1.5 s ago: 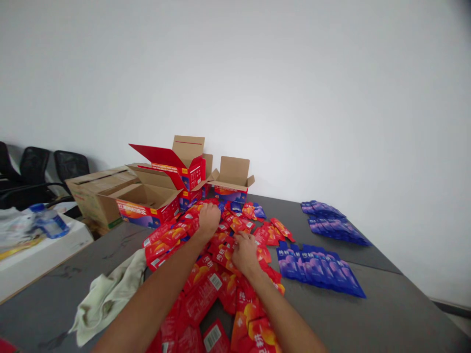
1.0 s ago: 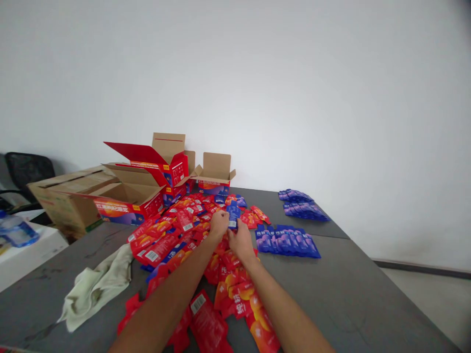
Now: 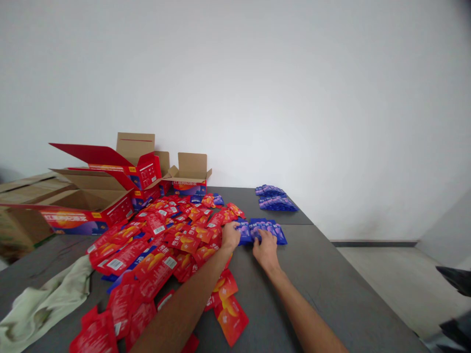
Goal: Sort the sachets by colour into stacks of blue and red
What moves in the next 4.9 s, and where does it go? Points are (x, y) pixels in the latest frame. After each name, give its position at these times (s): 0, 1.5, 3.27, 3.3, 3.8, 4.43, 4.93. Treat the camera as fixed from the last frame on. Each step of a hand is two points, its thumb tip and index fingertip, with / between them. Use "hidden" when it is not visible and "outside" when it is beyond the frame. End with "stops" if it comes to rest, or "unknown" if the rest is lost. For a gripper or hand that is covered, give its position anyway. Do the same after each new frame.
blue sachet: hidden hidden (131, 260) (132, 258) (182, 232) (269, 226) (275, 227)
left hand: (239, 232)/(241, 225) (259, 249)/(262, 232) (146, 242)/(144, 240) (145, 238)/(143, 237) (181, 217)/(180, 220) (269, 237)/(271, 229) (278, 238)/(279, 233)
right hand: (258, 239)/(257, 230) (267, 245)/(269, 232) (157, 270)/(156, 255) (157, 269)/(157, 255) (190, 235)/(191, 240) (277, 231)/(276, 229) (284, 237)/(282, 232)

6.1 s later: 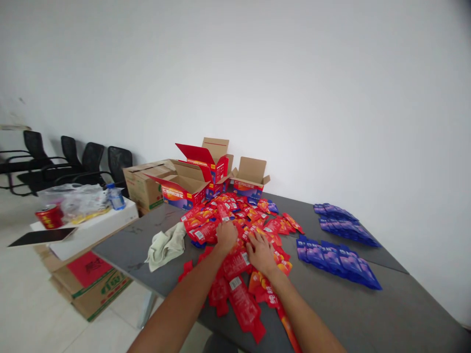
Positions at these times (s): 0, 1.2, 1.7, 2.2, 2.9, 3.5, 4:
blue sachet: hidden (242, 217) (271, 225) (302, 235) (338, 253) hidden hidden
left hand: (234, 227)/(232, 227) (230, 220)/(232, 221) (255, 232)/(256, 230) (295, 244)/(293, 237) (339, 260)/(337, 262) (307, 255)/(303, 242) (262, 240)/(258, 229)

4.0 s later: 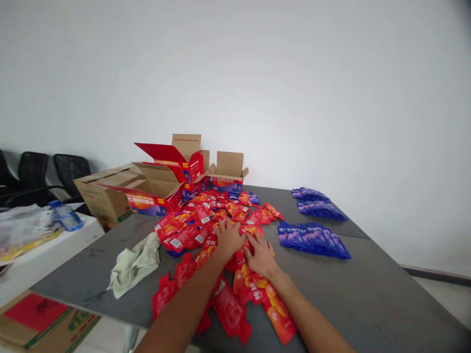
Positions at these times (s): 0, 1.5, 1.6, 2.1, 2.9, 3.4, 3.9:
blue sachet: hidden hidden (234, 206) (260, 218) (299, 230) (303, 232) hidden
right hand: (247, 248)/(248, 234) (245, 236)/(243, 227) (244, 234)/(244, 224) (261, 229)/(256, 229) (305, 243)/(302, 233) (312, 248)/(309, 238) (311, 249)/(308, 237)

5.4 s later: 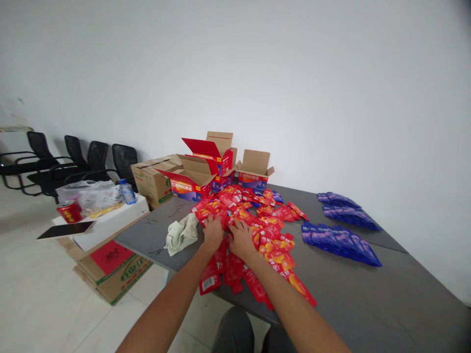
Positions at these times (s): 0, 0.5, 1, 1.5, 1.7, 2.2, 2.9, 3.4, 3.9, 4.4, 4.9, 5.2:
blue sachet: hidden (228, 221) (228, 223) (250, 221) (262, 225) (284, 234) (283, 222) (293, 228) (326, 231) (336, 233) hidden hidden
left hand: (218, 227)/(220, 220) (223, 223)/(230, 217) (224, 222)/(229, 218) (245, 218)/(246, 217) (258, 220)/(259, 221) (278, 223)/(276, 227) (282, 223)/(280, 226) (291, 229)/(290, 230) (324, 234)/(327, 231) (339, 243)/(337, 236) (337, 254)/(337, 236) (339, 253)/(341, 237)
right hand: (231, 236)/(228, 227) (230, 233)/(230, 224) (233, 223)/(231, 223) (262, 216)/(259, 217) (273, 217)/(272, 222) (296, 225)/(292, 236) (287, 239)/(282, 230) (306, 234)/(300, 239) (337, 243)/(333, 233) (350, 248)/(344, 238) (345, 257)/(353, 239) (350, 257)/(356, 240)

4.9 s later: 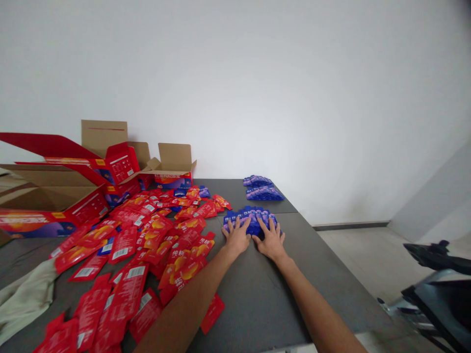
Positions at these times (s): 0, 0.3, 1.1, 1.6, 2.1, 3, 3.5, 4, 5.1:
row of overlapping blue sachets: (251, 220) (253, 219) (273, 210) stops
red sachet: hidden hidden hidden hidden (220, 203) (215, 202) (215, 219) (228, 227) (230, 215)
left hand: (249, 237)/(249, 219) (251, 235)/(252, 218) (277, 221)/(275, 207) (276, 222)/(273, 205) (243, 224)/(241, 213) (213, 219)/(213, 211) (206, 231)/(204, 224) (218, 228)/(222, 214) (214, 220)/(216, 210)
right hand: (256, 236)/(260, 218) (259, 234)/(263, 217) (282, 221)/(284, 207) (281, 218)/(284, 203) (247, 223)/(246, 209) (216, 214)/(215, 207) (216, 234)/(213, 228) (238, 240)/(234, 220) (234, 219)/(234, 213)

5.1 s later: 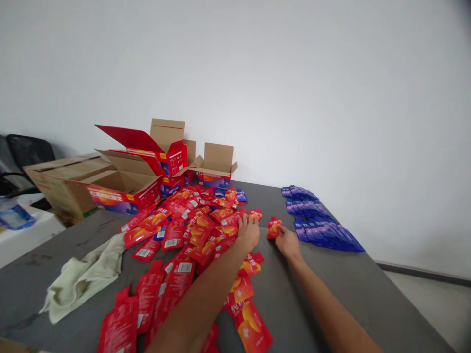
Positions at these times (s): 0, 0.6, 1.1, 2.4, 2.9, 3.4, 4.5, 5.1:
red sachet: (253, 217) (261, 221) (269, 226) (274, 226) stops
red sachet: hidden hidden hidden (249, 215) (260, 221) (266, 225) stops
left hand: (255, 230)/(257, 219) (266, 230)/(267, 229) (259, 228)/(260, 223) (237, 209)/(240, 209) unknown
right hand: (277, 233)/(276, 226) (276, 242)/(272, 230) (275, 241)/(271, 225) (253, 229)/(254, 222) (271, 238)/(271, 226) (280, 240)/(275, 230) (277, 240)/(274, 232) (281, 242)/(277, 228)

